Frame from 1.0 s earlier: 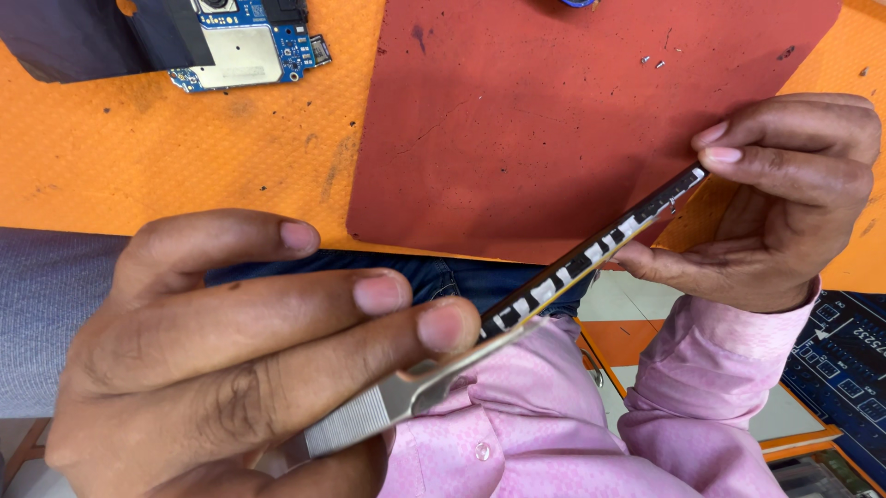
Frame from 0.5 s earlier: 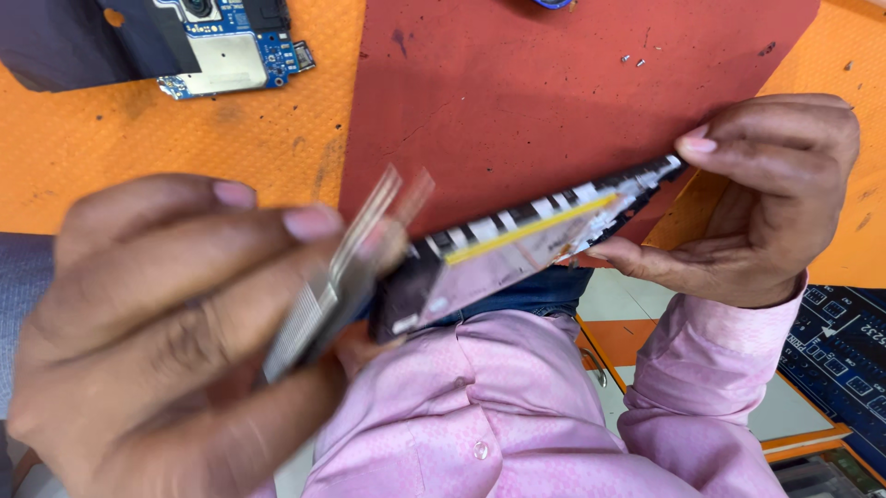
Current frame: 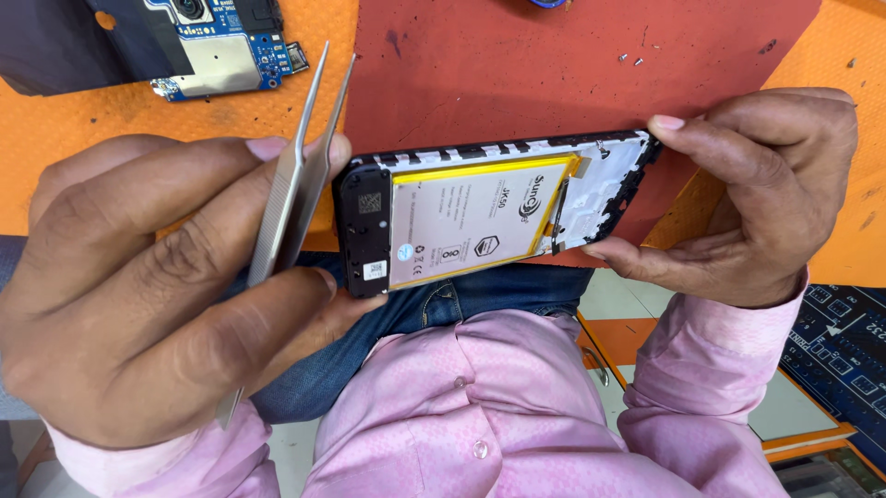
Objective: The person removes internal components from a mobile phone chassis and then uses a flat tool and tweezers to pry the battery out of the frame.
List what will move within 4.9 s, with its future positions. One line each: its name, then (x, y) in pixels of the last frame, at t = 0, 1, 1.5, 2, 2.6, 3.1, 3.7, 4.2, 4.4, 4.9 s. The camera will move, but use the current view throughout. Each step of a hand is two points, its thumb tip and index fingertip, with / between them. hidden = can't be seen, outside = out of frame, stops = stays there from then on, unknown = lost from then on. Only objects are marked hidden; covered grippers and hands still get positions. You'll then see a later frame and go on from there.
phone chassis with yellow-edged battery: (496, 210) (490, 188) (488, 182) (490, 176) (486, 175) (465, 177) (522, 161) (742, 179) (735, 205) (728, 184)
metal tweezers: (281, 228) (293, 198) (294, 191) (298, 181) (289, 175) (81, 291) outside (283, 304) (340, 289) (374, 320)
left hand: (368, 275)/(312, 263) (361, 258)/(316, 222) (361, 262)/(321, 216) (357, 256)/(324, 216) (360, 248)/(315, 223) (242, 474)/(111, 233) (87, 257)/outside (348, 271)/(354, 252) (393, 266)/(411, 249) (483, 253)/(475, 239)
right hand: (592, 240)/(670, 126) (591, 239)/(665, 126) (585, 237)/(668, 127) (584, 239)/(668, 127) (566, 257)/(667, 129) (457, 255)/(463, 99) (510, 227)/(574, 141) (771, 212)/(863, 176) (762, 227)/(882, 213) (773, 208)/(876, 180)

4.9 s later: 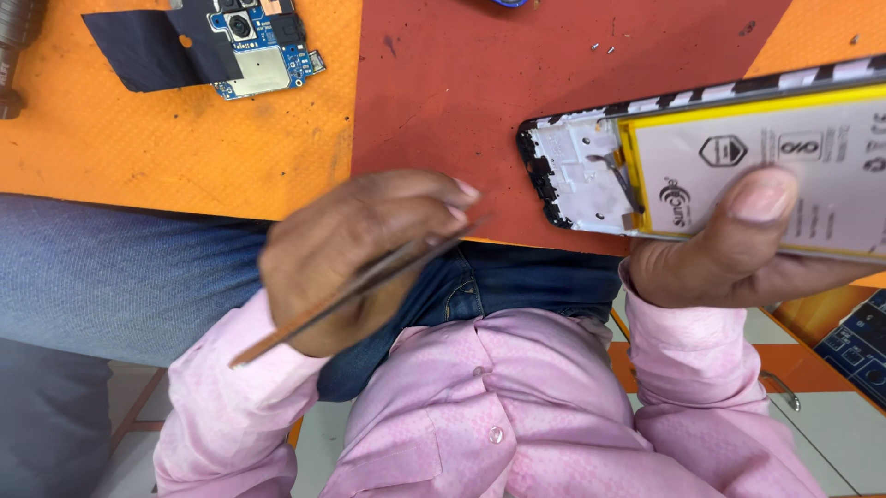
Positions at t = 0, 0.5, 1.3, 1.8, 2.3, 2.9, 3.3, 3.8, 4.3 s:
phone chassis with yellow-edged battery: (727, 166) (739, 119) (859, 76) outside outside outside (766, 89) (658, 136) (653, 161)
metal tweezers: (363, 286) (369, 257) (313, 238) (325, 221) (332, 222) (330, 237) (413, 246) (453, 279) (453, 315)
left hand: (467, 230)/(452, 211) (473, 247)/(476, 226) (424, 220)/(397, 192) (434, 197)/(409, 176) (447, 202)/(442, 187) (426, 197)/(443, 179) (506, 242)/(518, 210) (482, 283)/(516, 302) (544, 329)/(591, 325)
right hand: (769, 185)/outside (814, 117)/(816, 81) outside/(877, 60) outside outside outside (859, 38)/(803, 3) (692, 114)/(716, 53) (722, 93)/(681, 3)

